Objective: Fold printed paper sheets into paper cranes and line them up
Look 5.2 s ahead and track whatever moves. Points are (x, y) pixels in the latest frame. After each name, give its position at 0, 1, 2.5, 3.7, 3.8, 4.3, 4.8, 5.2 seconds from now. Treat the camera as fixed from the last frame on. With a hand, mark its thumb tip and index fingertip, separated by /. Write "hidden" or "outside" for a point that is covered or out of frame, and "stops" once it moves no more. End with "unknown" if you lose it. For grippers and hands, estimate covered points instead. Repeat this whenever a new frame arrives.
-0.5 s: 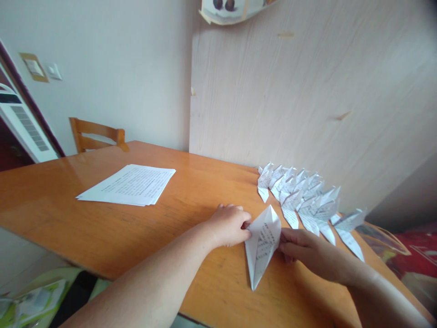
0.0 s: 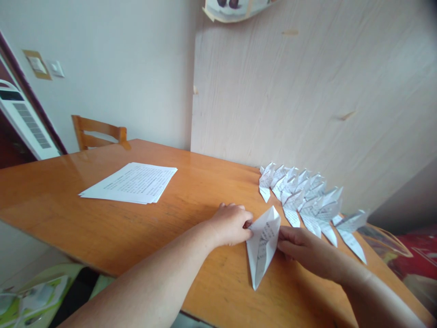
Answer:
partly folded printed paper crane: (263, 244) (276, 253) (273, 249) (257, 240) (258, 240) (258, 239) (259, 236) (259, 234)
left hand: (250, 234)/(247, 231) (257, 245)/(252, 242) (257, 244)/(251, 243) (251, 228)/(251, 229) (257, 233)/(252, 230) (258, 245)/(255, 231) (257, 245)/(255, 231) (246, 227)/(251, 227)

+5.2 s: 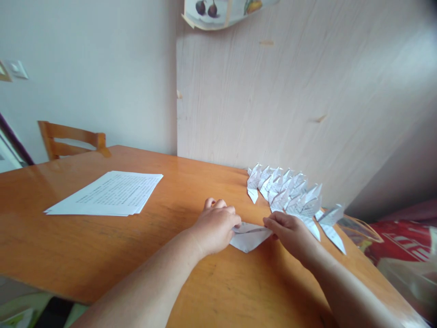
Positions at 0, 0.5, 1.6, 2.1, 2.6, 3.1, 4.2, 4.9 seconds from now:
partly folded printed paper crane: (248, 237) (250, 244) (249, 245) (249, 246) (249, 245) (250, 246) (249, 249) (243, 247)
left hand: (235, 231)/(240, 231) (245, 233)/(241, 233) (245, 240)/(245, 232) (245, 241)/(244, 232) (245, 241)/(243, 231) (245, 242)/(244, 230) (241, 238)/(250, 231) (243, 234)/(243, 222)
right hand: (265, 220)/(270, 232) (262, 247)/(268, 250) (260, 249)/(275, 265) (264, 262)/(273, 273) (275, 273)/(277, 269) (281, 272)/(283, 276) (259, 232)/(255, 234) (246, 238)/(239, 242)

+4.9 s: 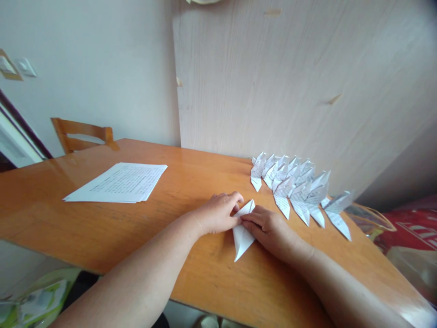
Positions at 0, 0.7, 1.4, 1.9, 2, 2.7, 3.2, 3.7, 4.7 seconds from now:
partly folded printed paper crane: (243, 231) (241, 233) (242, 236) (246, 237) (246, 238) (247, 248) (252, 252) stops
left hand: (244, 220)/(244, 208) (233, 231)/(233, 237) (225, 259)/(224, 259) (223, 231)/(221, 234) (225, 231)/(222, 233) (228, 233)/(226, 223) (226, 230)/(223, 220) (224, 231)/(222, 218) (228, 228)/(223, 220)
right hand: (247, 223)/(239, 227) (241, 228)/(241, 230) (239, 229)/(238, 216) (238, 236)/(232, 225) (239, 236)/(231, 230) (240, 231)/(238, 235) (241, 226)/(246, 239) (242, 229)/(245, 238) (243, 229)/(240, 235)

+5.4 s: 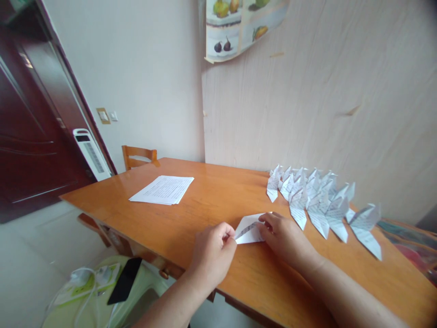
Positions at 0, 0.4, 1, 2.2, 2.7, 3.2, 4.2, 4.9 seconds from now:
partly folded printed paper crane: (251, 230) (245, 229) (244, 238) stops
left hand: (231, 240)/(236, 241) (245, 245)/(249, 254) (236, 228)/(246, 224) (248, 244)/(248, 232) (244, 242)/(249, 232) (230, 225)/(244, 225) (235, 232)/(249, 235) (243, 243)/(250, 236)
right hand: (263, 225)/(258, 224) (257, 225)/(252, 228) (252, 237)/(249, 241) (256, 248)/(253, 253) (254, 269)/(247, 266) (251, 280)/(243, 270) (251, 283)/(241, 269) (254, 262)/(230, 258)

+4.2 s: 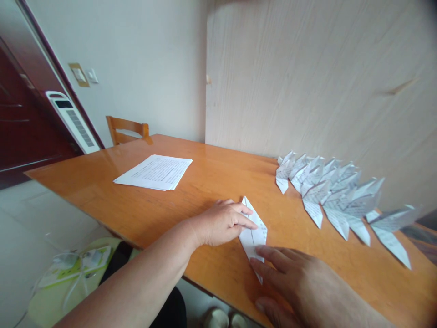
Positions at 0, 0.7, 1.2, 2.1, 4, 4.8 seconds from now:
left hand: (242, 227)/(258, 232) (251, 241)/(259, 232) (252, 248)/(259, 232) (253, 252)/(260, 231) (253, 251)/(259, 231) (248, 247)/(258, 227)
right hand: (265, 295)/(251, 276) (269, 271)/(239, 263) (269, 274)/(243, 270) (281, 296)/(261, 305) unknown

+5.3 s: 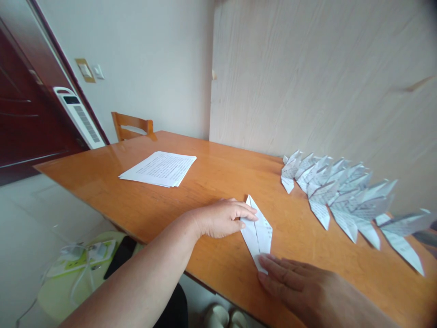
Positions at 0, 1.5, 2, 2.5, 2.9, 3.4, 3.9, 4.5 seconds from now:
partly folded printed paper crane: (257, 234) (259, 236) (261, 251) (272, 291) (270, 237) (262, 229) (259, 236) (255, 239)
left hand: (244, 226)/(260, 223) (254, 236)/(264, 227) (277, 320)/(271, 241) outside/(285, 281) (265, 220)/(278, 222) (240, 199)/(247, 204) (239, 219)/(237, 219) (232, 241)/(238, 242)
right hand: (284, 314)/(255, 278) (285, 244)/(288, 259) (290, 228)/(294, 244) (288, 228)/(292, 243) (303, 221)/(286, 235) (282, 228)/(281, 236) (279, 229)/(270, 230) (273, 237)/(269, 239)

